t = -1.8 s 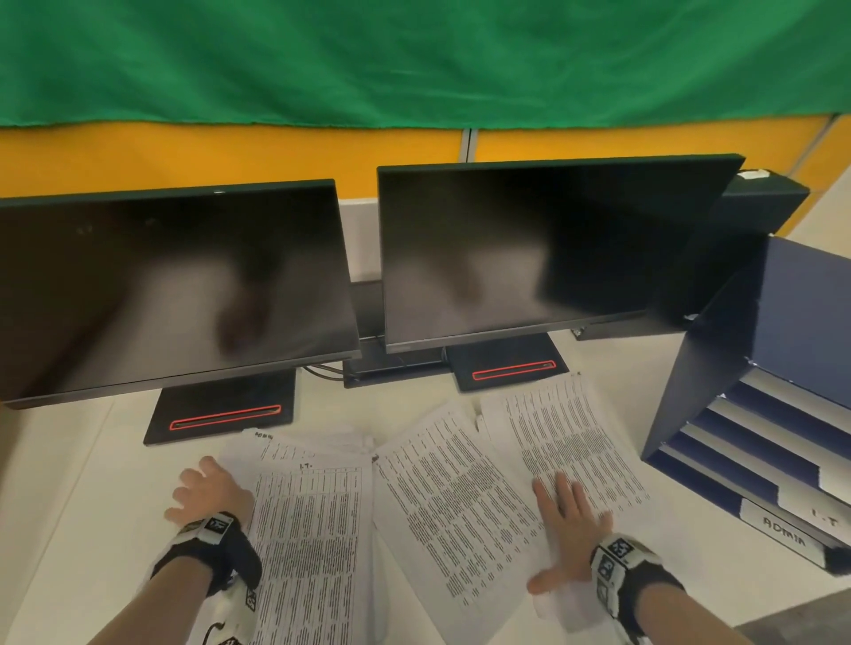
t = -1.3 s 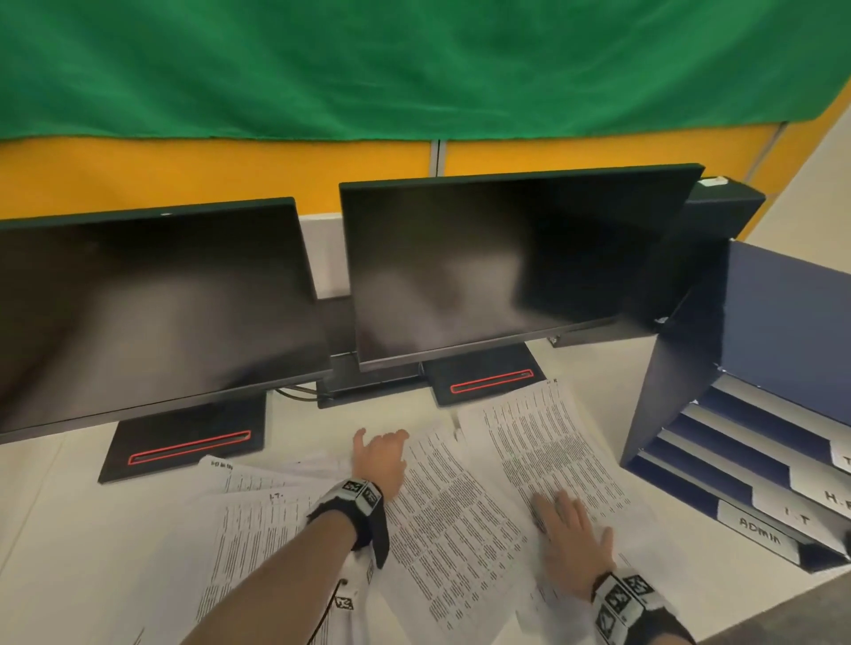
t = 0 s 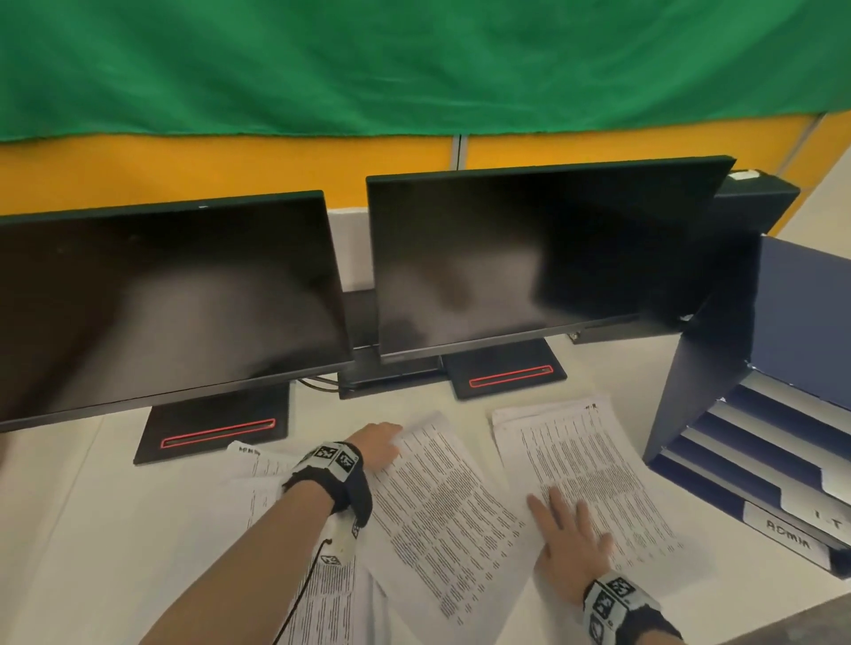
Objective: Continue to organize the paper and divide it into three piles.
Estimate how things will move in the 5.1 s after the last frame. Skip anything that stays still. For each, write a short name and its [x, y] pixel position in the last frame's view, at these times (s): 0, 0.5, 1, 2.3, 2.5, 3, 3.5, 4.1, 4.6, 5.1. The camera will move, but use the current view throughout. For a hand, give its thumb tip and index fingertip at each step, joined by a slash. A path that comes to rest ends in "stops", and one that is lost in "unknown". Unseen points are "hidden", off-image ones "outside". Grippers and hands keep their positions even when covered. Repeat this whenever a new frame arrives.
stack of printed papers: [306, 572] [306, 572] [306, 572] [306, 586] [304, 594] [310, 596] [304, 615] [304, 615] [302, 625] [302, 616]
stack of printed papers marked H.R.: [592, 495] [592, 484] [568, 479] stops
left hand: [396, 446]/[399, 435] [423, 445]/[430, 441] [393, 398]/[403, 383] [288, 525]/[274, 491] [269, 511]/[271, 505] [274, 494]/[281, 490] [247, 516]/[251, 509] [245, 509]/[264, 518] [272, 540]/[282, 529] [265, 531]/[274, 523]
right hand: [546, 545]/[531, 492] [578, 515]/[557, 493] [525, 507]/[519, 480] [342, 492]/[339, 467] [345, 503]/[343, 474] [349, 479]/[356, 461] [346, 514]/[345, 513] [345, 503]/[342, 495] [343, 512]/[347, 528] [340, 498]/[352, 492]

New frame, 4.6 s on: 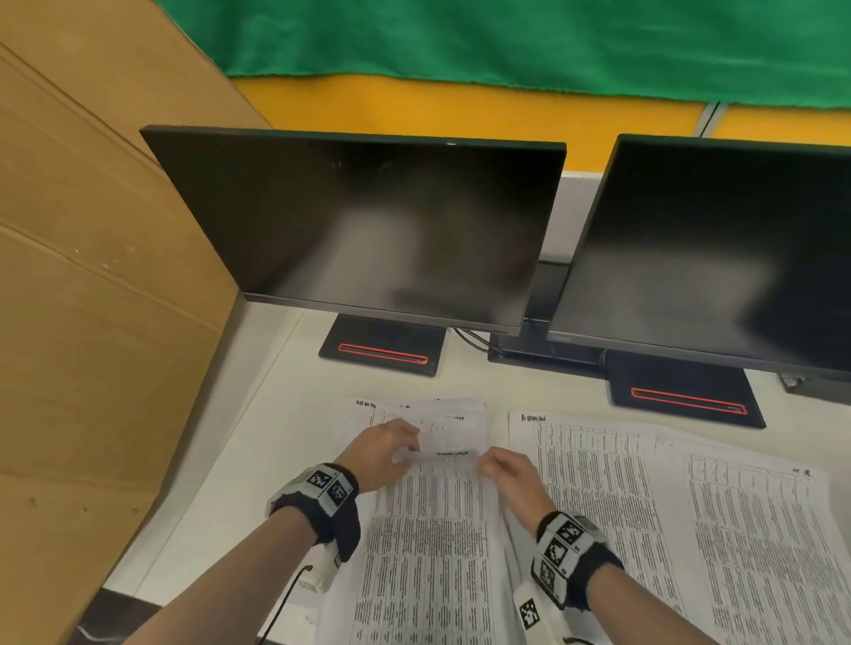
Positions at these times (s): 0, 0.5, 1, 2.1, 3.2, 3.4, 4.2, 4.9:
stack of printed papers: [419, 539] [419, 532] [417, 529] [413, 532] [409, 526] [408, 525] [408, 523] [412, 516]
printed sheet marked Admin: hidden hidden hidden hidden [529, 487] [586, 503] [605, 497] [605, 497]
left hand: [409, 459]/[417, 453] [405, 448]/[411, 446] [390, 443]/[404, 429] [399, 455]/[404, 456] [393, 445]/[396, 445] [398, 442]/[400, 445] [399, 440]/[407, 441] [405, 435]/[413, 422]
right hand: [476, 462]/[475, 478] [471, 449]/[485, 448] [479, 437]/[464, 433] [463, 419]/[457, 431] [582, 427]/[584, 426] [652, 443]/[657, 450] [464, 432]/[465, 436] [469, 408]/[468, 416]

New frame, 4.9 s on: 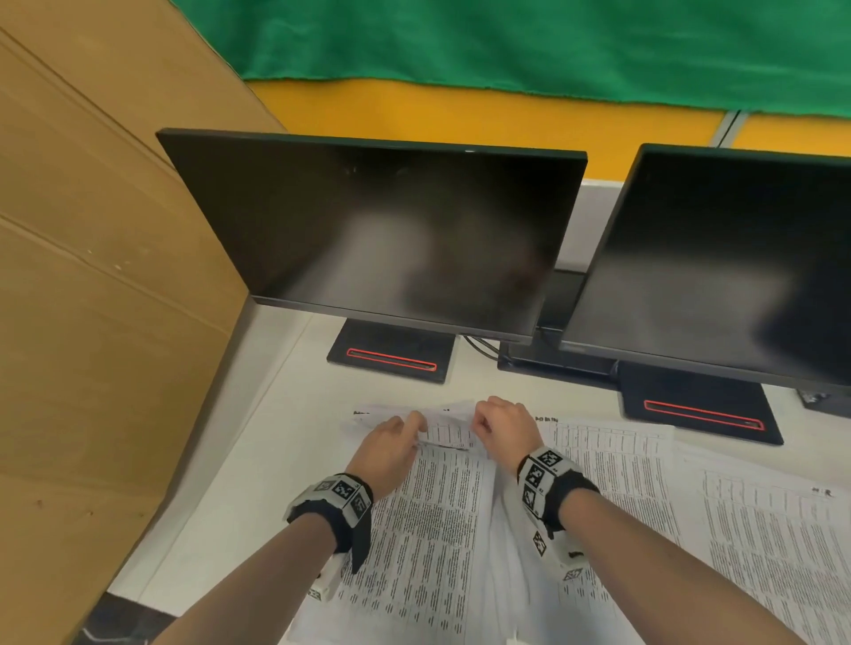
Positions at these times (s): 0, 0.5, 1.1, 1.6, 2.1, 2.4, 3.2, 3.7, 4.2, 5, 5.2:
printed sheet marked Admin: hidden hidden hidden [474, 428] [584, 505] [603, 500] stops
left hand: [412, 443]/[421, 430] [415, 443]/[426, 442] [412, 444]/[420, 446] [414, 437]/[420, 440] [417, 437]/[426, 437] [419, 435]/[428, 435] [416, 452]/[424, 447] [407, 450]/[417, 455] [411, 445]/[420, 448] stops
right hand: [478, 418]/[477, 426] [455, 443]/[467, 456] [470, 424]/[474, 424] [519, 453]/[514, 438] [652, 478]/[676, 453] [506, 423]/[501, 425] [458, 455]/[470, 459] [483, 436]/[487, 420] [482, 424]/[487, 432] [468, 433]/[468, 445] [480, 435]/[477, 424]

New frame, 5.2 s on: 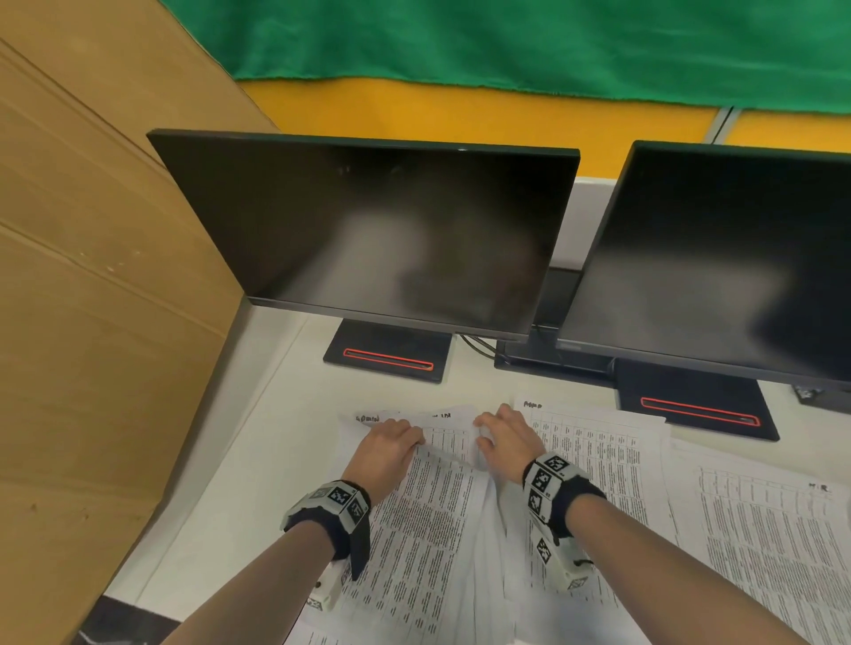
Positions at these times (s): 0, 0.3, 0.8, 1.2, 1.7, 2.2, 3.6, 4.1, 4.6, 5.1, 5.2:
printed sheet marked Admin: hidden hidden [461, 425] [577, 486] [603, 498] stops
left hand: [411, 448]/[419, 447] [413, 447]/[419, 447] [403, 437]/[418, 436] [404, 441]/[423, 435] [405, 444]/[422, 437] [404, 453]/[421, 437] [404, 467]/[425, 450] stops
right hand: [478, 434]/[475, 423] [474, 435]/[475, 423] [474, 456]/[469, 437] [645, 449]/[650, 448] [472, 415]/[462, 392] [476, 430]/[481, 438] [476, 453]/[476, 452] [482, 451]/[484, 448] [483, 430]/[476, 436] [474, 433]/[483, 440] [477, 430]/[483, 439]

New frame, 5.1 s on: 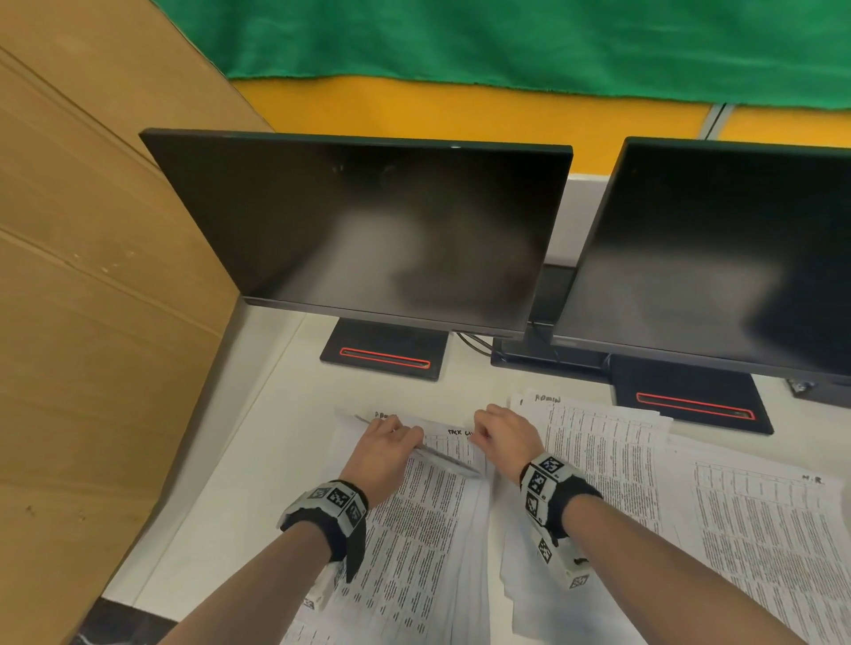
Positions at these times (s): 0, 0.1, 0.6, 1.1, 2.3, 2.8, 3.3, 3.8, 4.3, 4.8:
stack of printed papers: [412, 528] [412, 528] [410, 529] [410, 532] [416, 521] [415, 518] [423, 529] [427, 535] [431, 543] [429, 545]
printed sheet marked Admin: hidden hidden hidden [445, 439] [583, 483] [594, 489] stops
left hand: [399, 464]/[414, 458] [399, 464]/[415, 456] [395, 458]/[413, 448] [401, 463]/[414, 456] [401, 438]/[417, 435] [386, 422]/[398, 404] [386, 437]/[386, 440] [394, 452]/[389, 453] [384, 429]/[386, 426] [392, 440]/[377, 439]
right hand: [471, 429]/[480, 436] [473, 427]/[479, 435] [480, 428]/[476, 432] [472, 429]/[467, 420] [655, 438]/[676, 424] [469, 450]/[464, 429] [466, 468]/[461, 426] [465, 454]/[458, 440] [468, 463]/[459, 463] [464, 459]/[458, 461]

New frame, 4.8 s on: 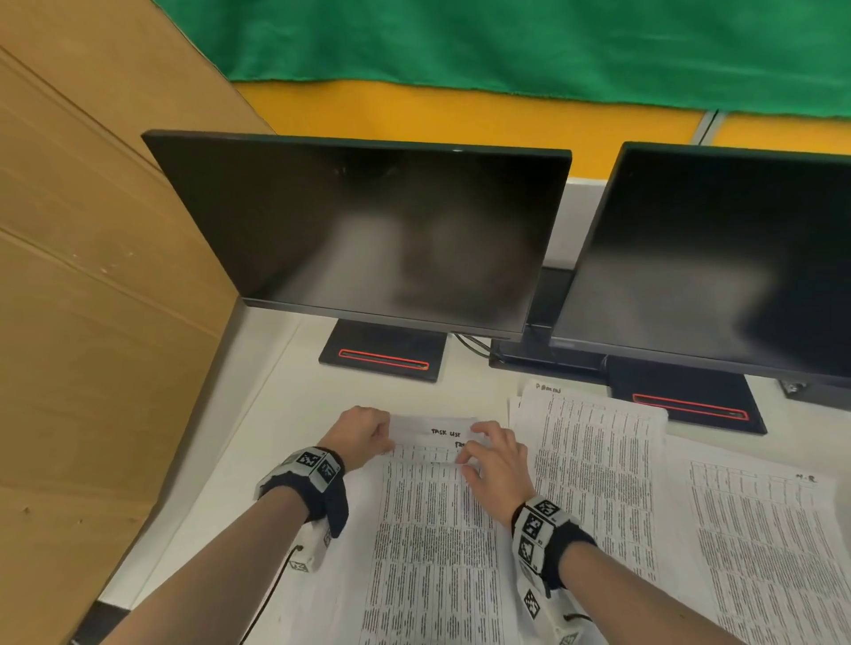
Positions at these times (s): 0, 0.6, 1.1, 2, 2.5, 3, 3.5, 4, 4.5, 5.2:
stack of printed papers: [429, 545] [426, 542] [428, 543] [425, 543] [416, 549] [421, 549] [418, 550] [418, 550] [424, 576] [422, 546]
printed sheet marked I.T.: hidden [420, 430] [377, 387] [414, 535] [420, 551] [420, 551] [420, 551] [420, 551] [420, 551] hidden
printed sheet marked I.T.: hidden hidden hidden hidden hidden [415, 433] [415, 430] [398, 387] [355, 432] [414, 541]
left hand: [391, 441]/[377, 440] [375, 425]/[372, 425] [319, 306]/[324, 306] [392, 428]/[394, 431] [371, 418]/[374, 418] [361, 411]/[366, 408] [360, 419]/[358, 424] [344, 329]/[347, 331] [296, 323]/[299, 337] [364, 416]/[373, 420]
right hand: [464, 460]/[458, 461] [472, 462]/[469, 464] [469, 466]/[467, 457] [462, 461]/[467, 448] [467, 456]/[459, 456] [469, 453]/[455, 452] [468, 448]/[456, 447] [468, 457]/[459, 453] [475, 455]/[471, 441] [468, 459]/[463, 461]

